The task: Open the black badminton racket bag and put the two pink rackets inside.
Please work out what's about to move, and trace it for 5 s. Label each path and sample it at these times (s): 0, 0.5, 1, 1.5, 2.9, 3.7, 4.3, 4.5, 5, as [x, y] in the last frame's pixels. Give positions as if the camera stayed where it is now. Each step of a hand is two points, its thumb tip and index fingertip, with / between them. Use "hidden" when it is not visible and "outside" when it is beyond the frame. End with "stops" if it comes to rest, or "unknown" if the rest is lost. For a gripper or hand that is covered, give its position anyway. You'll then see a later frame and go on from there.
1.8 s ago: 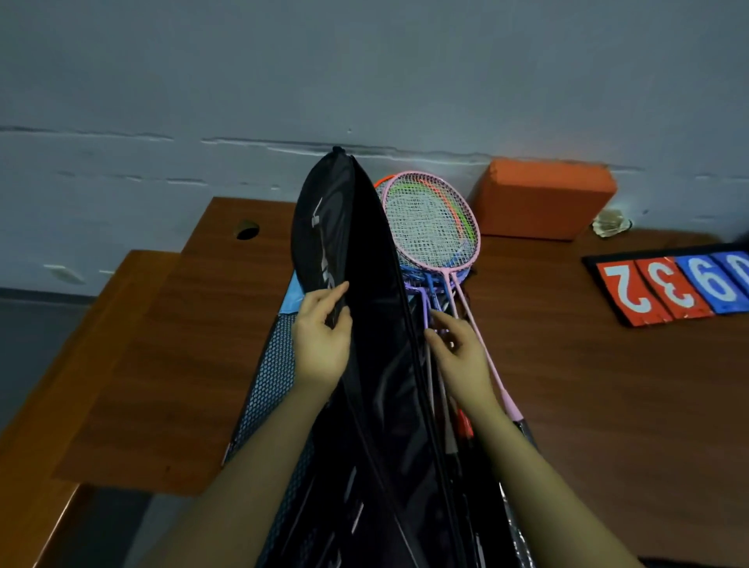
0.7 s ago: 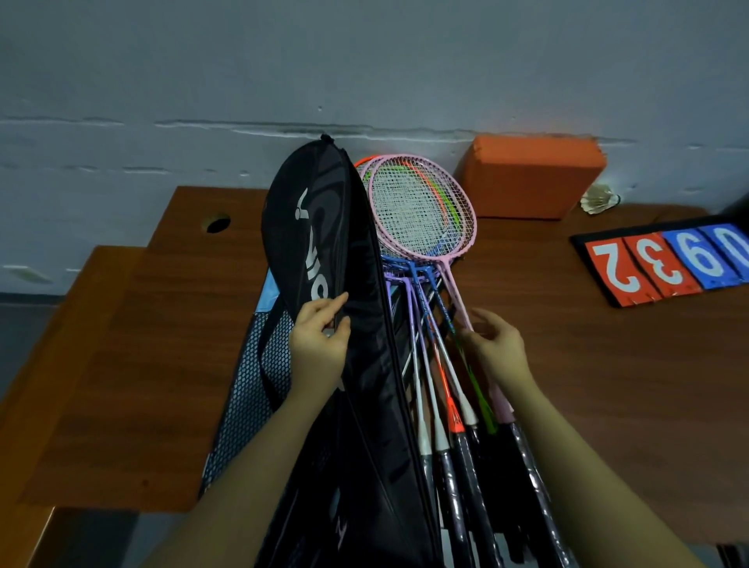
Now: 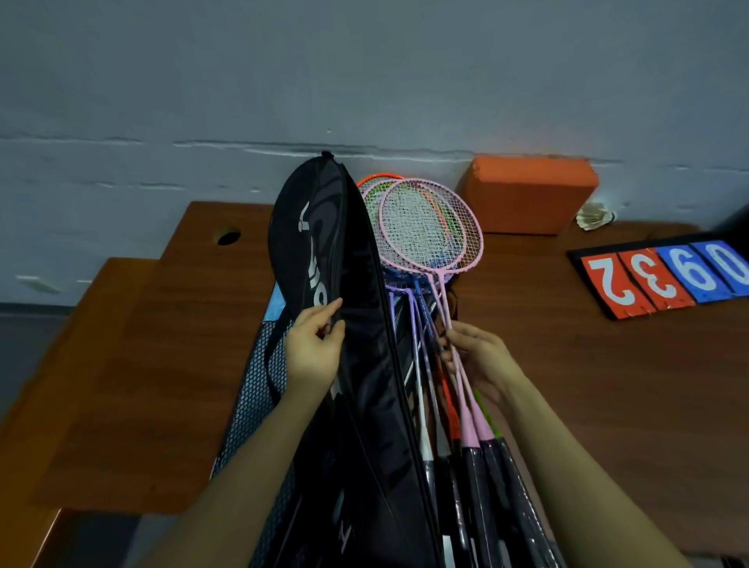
black Victor racket bag: [342, 340] [354, 347] [363, 354] [357, 353] [300, 394] [283, 436] [252, 445] [238, 449] [202, 462]
pair of pink rackets: [446, 314] [480, 331] [452, 359] [405, 353] [355, 427] [339, 444] [323, 516] [307, 524] hidden
left hand: [339, 319]/[337, 296] [351, 306]/[349, 282] [355, 293]/[351, 268] [357, 319]/[361, 294] [378, 523]/[355, 465] outside/[343, 544] outside outside outside
right hand: [443, 336]/[436, 328] [476, 362]/[468, 342] [468, 400]/[457, 383] [418, 389]/[410, 368] [396, 543]/[392, 483] outside/[373, 523] outside/[350, 535] outside/[329, 541] outside/[272, 560]

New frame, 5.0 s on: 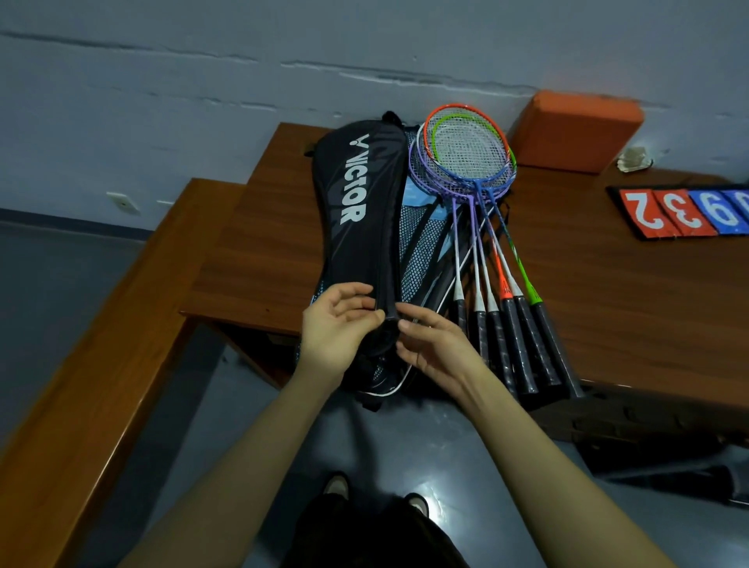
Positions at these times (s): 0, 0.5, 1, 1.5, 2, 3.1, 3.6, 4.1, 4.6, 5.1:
black Victor racket bag: [360, 223] [366, 230] [389, 244] [379, 233] [364, 223] [346, 243] [319, 237] [307, 225] [298, 217] [298, 211]
pair of pink rackets: hidden hidden hidden hidden hidden [341, 232] [320, 231] [307, 214] [298, 206] [299, 204]
left hand: [382, 315]/[373, 290] [372, 320]/[378, 300] [403, 331]/[404, 304] [388, 236]/[386, 219] [385, 188]/[382, 178] [316, 201]/[315, 181] [306, 164]/[288, 145] [287, 165]/[278, 136] [277, 141]/[263, 109] [279, 140]/[270, 100]
right hand: [396, 326]/[391, 307] [406, 309]/[400, 308] [431, 337]/[432, 324] [412, 242]/[423, 231] [397, 212]/[400, 201] [381, 218]/[386, 207] [340, 204]/[341, 197] [314, 158]/[314, 144] [295, 135]/[296, 130] [287, 84]/[286, 80]

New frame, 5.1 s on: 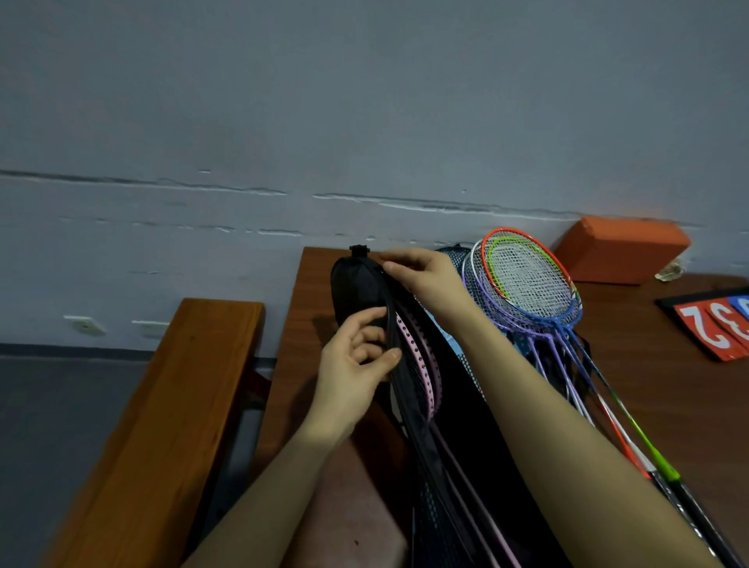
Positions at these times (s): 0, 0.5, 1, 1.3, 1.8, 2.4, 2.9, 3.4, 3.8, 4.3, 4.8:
black Victor racket bag: [445, 457] [451, 457] [454, 468] [454, 477] [455, 488] [435, 477] [431, 462] [448, 487] [462, 473] [457, 486] [468, 484]
left hand: [398, 351]/[392, 310] [398, 333]/[393, 299] [373, 299]/[384, 289] [359, 301]/[364, 293] [359, 312]/[359, 287] [390, 349]/[395, 343] [382, 331]/[383, 323] [429, 419]/[442, 408] [429, 404]/[440, 393] [508, 473]/[508, 455] [490, 451]/[489, 444]
right hand: [386, 267]/[380, 260] [404, 272]/[397, 268] [402, 298]/[393, 294] [421, 331]/[413, 323] [450, 374]/[443, 369] [449, 396]/[443, 389] [474, 420]/[469, 417] [473, 430]/[468, 423] [528, 461]/[523, 458] [537, 485]/[531, 482] [622, 543]/[612, 542]

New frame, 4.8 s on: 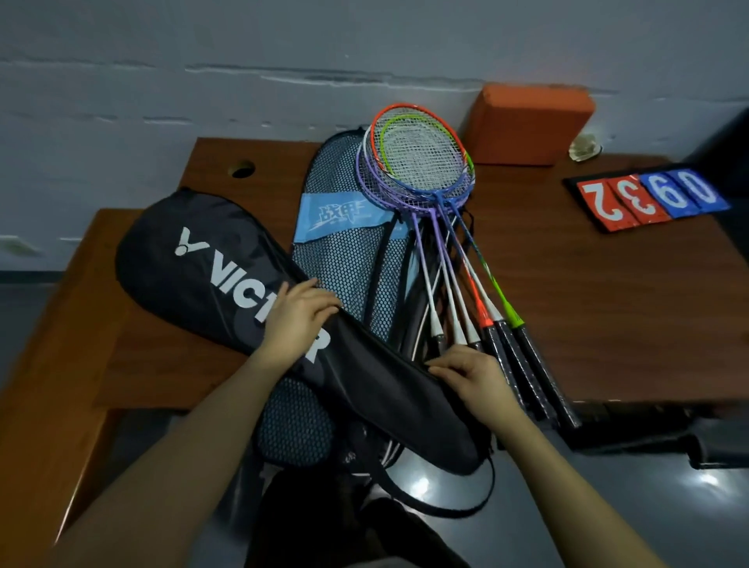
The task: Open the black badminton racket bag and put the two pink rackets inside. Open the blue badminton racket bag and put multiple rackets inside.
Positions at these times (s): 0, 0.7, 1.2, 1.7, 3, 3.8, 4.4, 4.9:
black Victor racket bag: [302, 328] [316, 326] [307, 315] [287, 308] [276, 316] [143, 266] [146, 264] [170, 268]
blue mesh racket bag: [339, 281] [339, 281] [339, 281] [339, 281] [339, 281] [339, 281] [339, 281] [328, 292]
left hand: [334, 304]/[338, 299] [410, 352]/[412, 344] [397, 344]/[392, 316] [343, 361]/[302, 335] [285, 334]/[263, 306] [160, 290]/[154, 262] [175, 318]/[173, 295] [295, 287]/[290, 269]
right hand: [433, 367]/[426, 367] [488, 386]/[479, 381] [471, 372]/[470, 350] [385, 341]/[379, 306] [345, 328]/[335, 303] [208, 304]/[223, 272] [220, 321]/[233, 297] [345, 293]/[364, 272]

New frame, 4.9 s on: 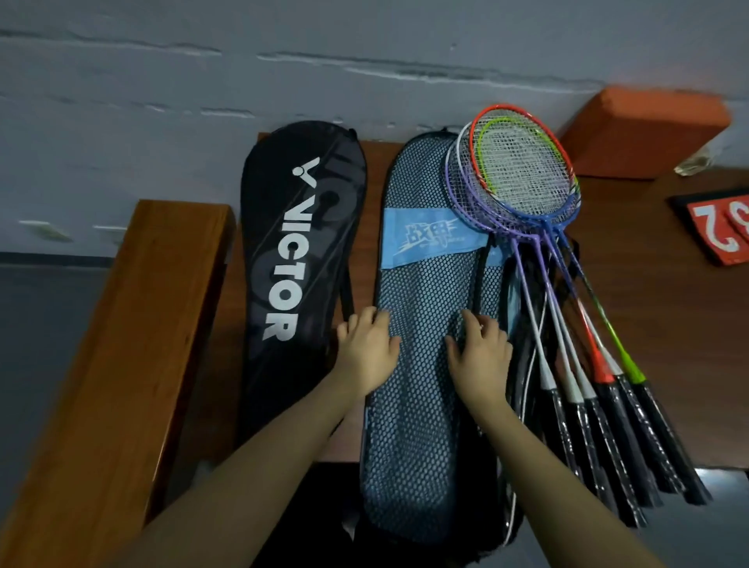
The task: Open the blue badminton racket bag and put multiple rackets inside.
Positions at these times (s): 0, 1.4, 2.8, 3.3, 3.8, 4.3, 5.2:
blue mesh racket bag: [421, 328] [375, 339] [405, 369] [419, 380] [443, 373] [483, 355] [484, 341]
left hand: [397, 330]/[385, 305] [333, 296]/[319, 264] [381, 285]/[380, 249] [390, 343]/[374, 277] [425, 319]/[424, 278] [509, 304]/[492, 261] [520, 292]/[497, 257]
right hand: [449, 337]/[468, 312] [423, 310]/[425, 276] [404, 330]/[414, 294] [425, 313]/[425, 283] [482, 306]/[480, 278] [593, 325]/[592, 309] [615, 321]/[610, 311]

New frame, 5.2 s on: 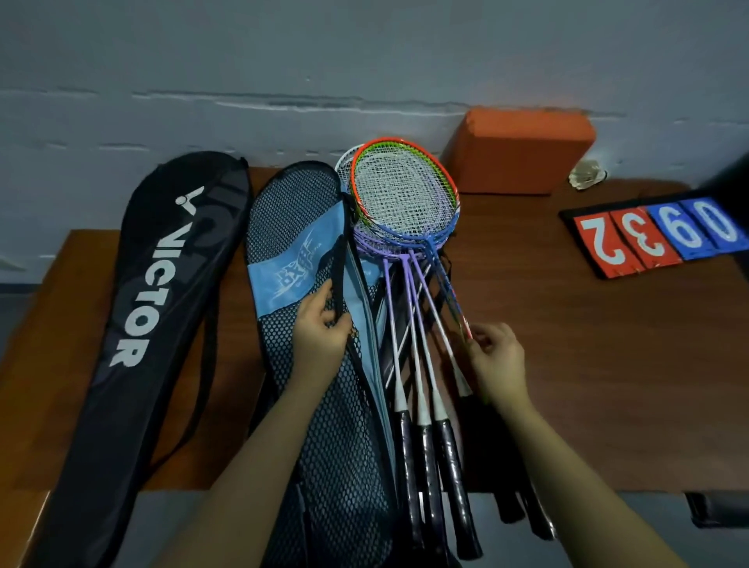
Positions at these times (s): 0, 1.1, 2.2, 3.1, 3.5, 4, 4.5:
blue mesh racket bag: [322, 363] [325, 360] [369, 328] [353, 357] [324, 352] [315, 347] [314, 340]
pair of orange and green rackets: [449, 293] [450, 286] [460, 362] [413, 371] [390, 341] [369, 348] [357, 325]
left hand: [347, 313]/[328, 278] [343, 293]/[326, 256] [378, 263]/[368, 235] [368, 286]/[372, 252] [355, 305]/[357, 265] [342, 337]/[344, 312] [320, 328]/[321, 304]
right hand: [468, 339]/[465, 329] [459, 319]/[449, 331] [489, 418]/[479, 390] [444, 410]/[428, 397] [413, 380]/[399, 360] [382, 377]/[375, 353] [362, 346]/[364, 325]

